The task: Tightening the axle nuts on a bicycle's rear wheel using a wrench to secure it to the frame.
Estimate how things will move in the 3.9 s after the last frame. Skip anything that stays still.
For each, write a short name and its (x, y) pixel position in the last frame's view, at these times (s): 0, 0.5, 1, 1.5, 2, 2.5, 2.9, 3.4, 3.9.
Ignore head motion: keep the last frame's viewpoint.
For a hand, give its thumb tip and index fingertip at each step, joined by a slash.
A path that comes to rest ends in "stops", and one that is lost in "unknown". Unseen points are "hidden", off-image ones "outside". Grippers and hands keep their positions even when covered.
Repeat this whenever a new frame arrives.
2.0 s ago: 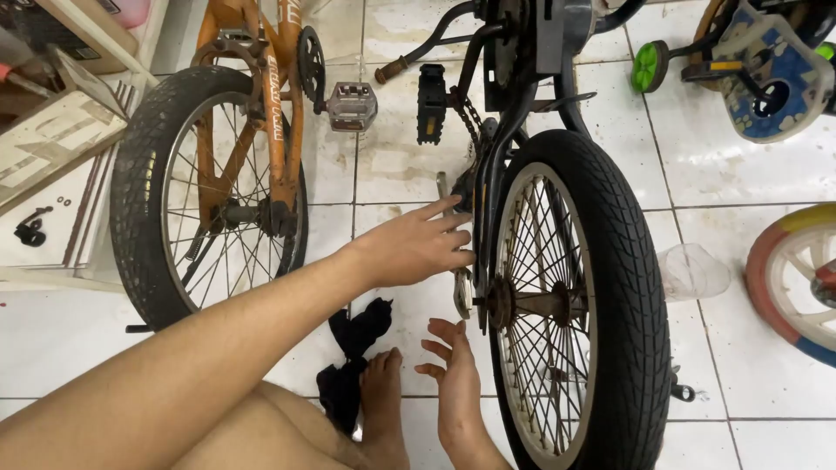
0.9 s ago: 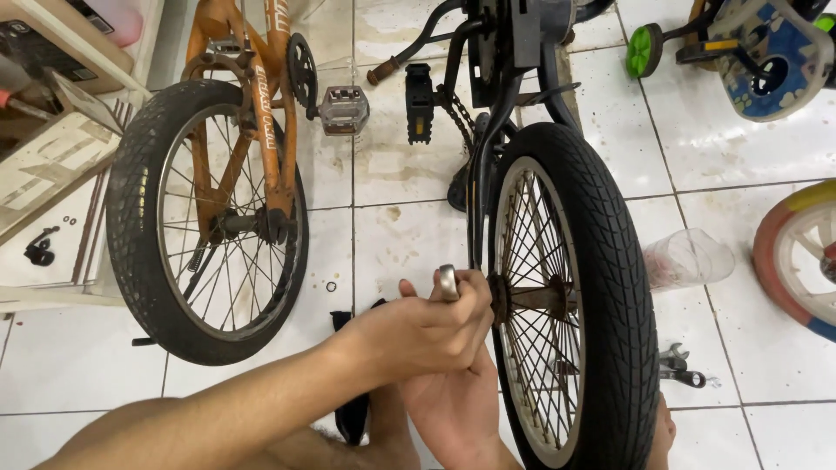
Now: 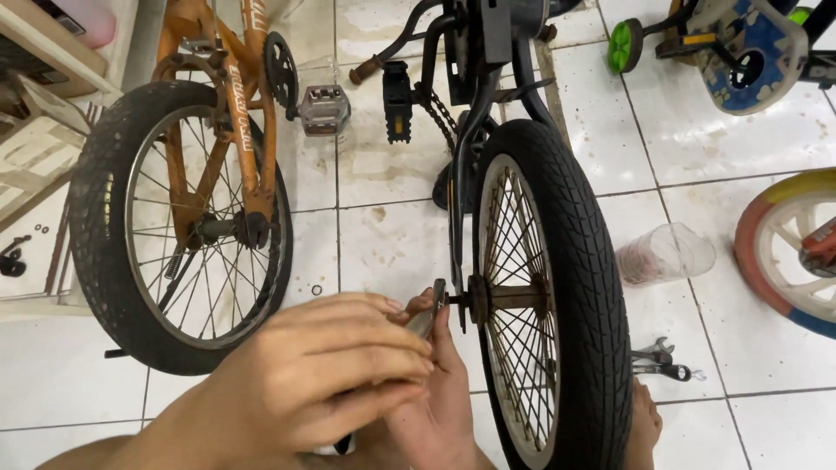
silver wrench: (423, 324) (451, 362) (446, 371) (442, 369) (448, 337) (448, 311) (440, 279) (423, 232) (433, 225)
left hand: (410, 393)/(423, 374) (435, 466)/(465, 455) (434, 342)/(410, 330) (447, 322)/(441, 332) (460, 331)/(452, 354) (450, 324)/(450, 315) (433, 294)/(431, 279) (422, 253)/(426, 250) (429, 233)/(429, 237)
right hand: (443, 311)/(422, 296) (461, 312)/(443, 314) (446, 342)/(440, 364) (449, 340)/(435, 363) (438, 337)/(425, 351) (423, 339)/(435, 316) (409, 338)/(437, 310) (406, 341)/(415, 316) (411, 339)/(412, 321)

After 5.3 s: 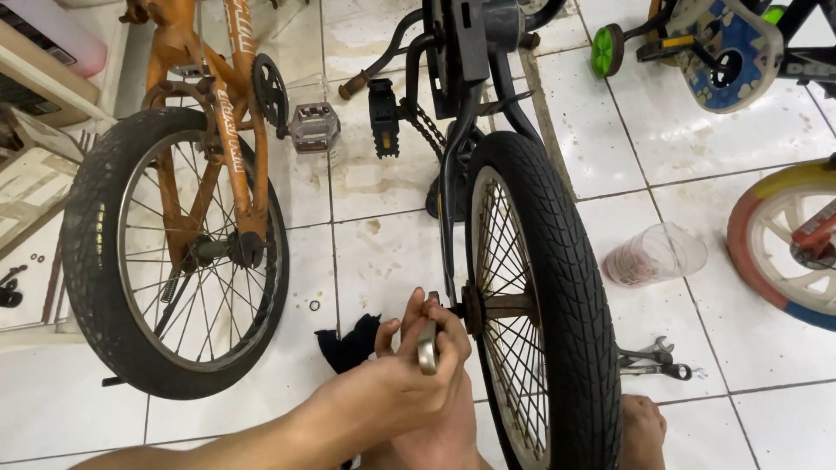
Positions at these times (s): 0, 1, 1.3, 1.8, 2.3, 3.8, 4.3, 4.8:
silver wrench: (428, 339) (412, 384) (429, 370) (426, 392) (424, 379) stops
left hand: (395, 328)/(413, 302) (409, 339)/(407, 311) (424, 338)/(422, 302) (422, 333)/(418, 322) (416, 326)/(424, 313) (419, 321)/(421, 309) (429, 347)/(422, 314) (435, 335)/(424, 308)
right hand: (436, 337)/(431, 315) (438, 345)/(411, 361) (415, 352)/(412, 370) (414, 346)/(411, 380) (442, 347)/(411, 378) (451, 338)/(418, 376) stops

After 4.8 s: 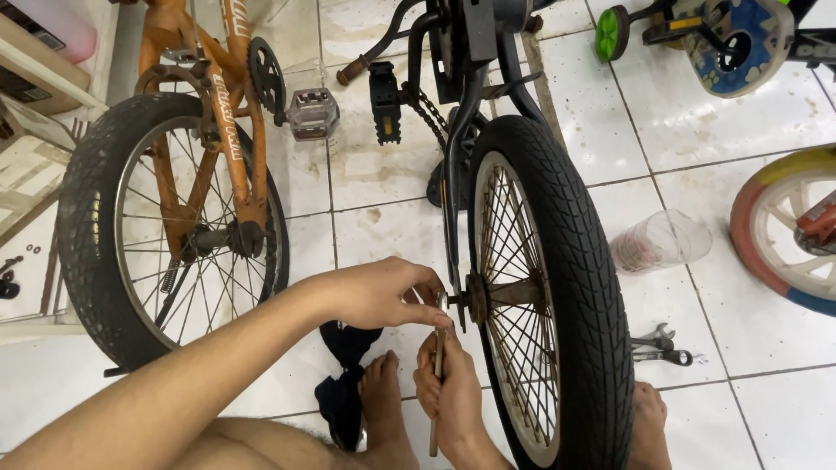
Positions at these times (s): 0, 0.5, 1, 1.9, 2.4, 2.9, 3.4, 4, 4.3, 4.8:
silver wrench: (438, 368) (434, 370) (432, 371) (430, 372) (438, 375) (444, 354) (444, 352) (445, 346) stops
right hand: (457, 328)/(424, 363) (455, 333)/(421, 361) (456, 332)/(420, 357) (451, 338)/(415, 352) (458, 335)/(414, 352) (432, 366)/(450, 331) (432, 365)/(452, 333) (433, 360)/(444, 332) (436, 360)/(448, 336) (440, 359)/(449, 336)

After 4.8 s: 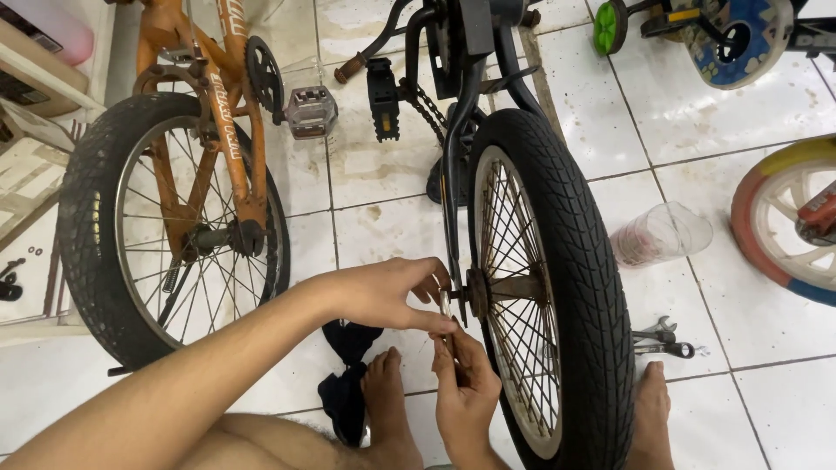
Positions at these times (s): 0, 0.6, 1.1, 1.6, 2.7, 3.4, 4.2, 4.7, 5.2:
silver wrench: (449, 339) (448, 326) (443, 298) (420, 251) (432, 274) (436, 292) (439, 371) (443, 382) (439, 342)
rusty axle nut: (451, 294) (447, 296) (447, 296) (445, 297) (439, 311) (435, 307) (430, 302) (446, 302) (446, 301)
left hand: (446, 334)/(434, 290) (455, 341)/(449, 323) (446, 320)/(445, 307) (419, 269)/(416, 258) (440, 241)/(472, 229) (448, 295)/(457, 300) (431, 441)/(464, 439) (430, 326)/(418, 339) (440, 345)/(429, 340)
right hand: (440, 354)/(449, 330) (431, 350)/(462, 310) (432, 345)/(461, 315) (429, 347)/(423, 331) (426, 360)/(442, 337) (418, 358)/(444, 309) unknown

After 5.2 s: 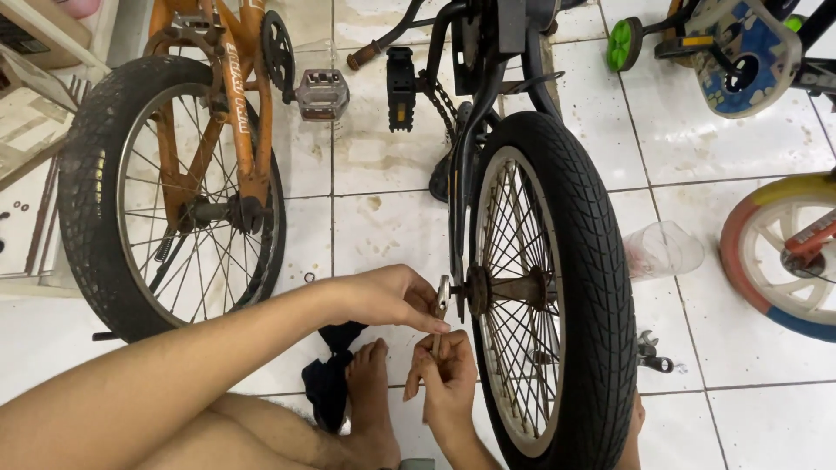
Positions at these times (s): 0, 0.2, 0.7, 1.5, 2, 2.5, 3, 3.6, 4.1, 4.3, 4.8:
silver wrench: (438, 329) (445, 317) (441, 296) (430, 206) (456, 234) (437, 254) (433, 270) (428, 347) (428, 369) (429, 368) (440, 322)
left hand: (441, 331)/(428, 326) (445, 331)/(437, 323) (439, 312)/(441, 302) (426, 219)/(429, 219) (440, 238)/(440, 250) (433, 257)/(440, 274) (422, 269)/(426, 282) (408, 396)/(432, 381) (424, 327)/(427, 273) (432, 310)/(429, 271) (439, 341)/(426, 321)
right hand: (423, 357)/(437, 353) (428, 339)/(436, 332) (417, 331)/(427, 306) (410, 322)/(409, 314) (449, 308)/(408, 288) (450, 303)/(416, 286) (444, 299)/(417, 279) (448, 315)/(401, 305) (434, 334)/(411, 335) (435, 335)/(411, 342) (428, 332)/(409, 337)

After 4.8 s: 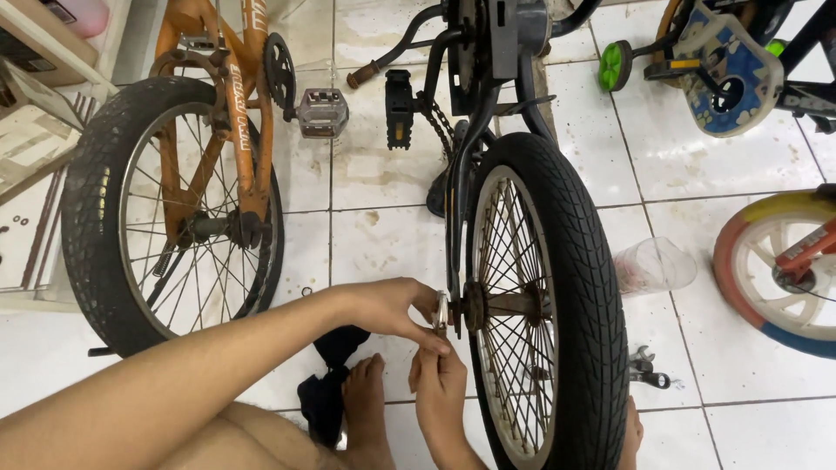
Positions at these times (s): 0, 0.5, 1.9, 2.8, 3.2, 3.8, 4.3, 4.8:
silver wrench: (440, 333) (444, 319) (429, 251) (425, 257) (437, 294) (419, 380) (424, 375) (450, 325)
left hand: (440, 352)/(427, 332) (445, 340)/(444, 328) (428, 277)/(436, 255) (427, 273)/(424, 281) (425, 315)/(432, 312) (425, 328)/(419, 289) (435, 329)/(434, 306) (451, 343)/(438, 335)
right hand: (429, 343)/(410, 348) (434, 330)/(419, 323) (403, 343)/(405, 324) (435, 328)/(405, 306) (392, 340)/(392, 301) (451, 333)/(432, 336) (425, 355)/(423, 341) (439, 342)/(435, 331)

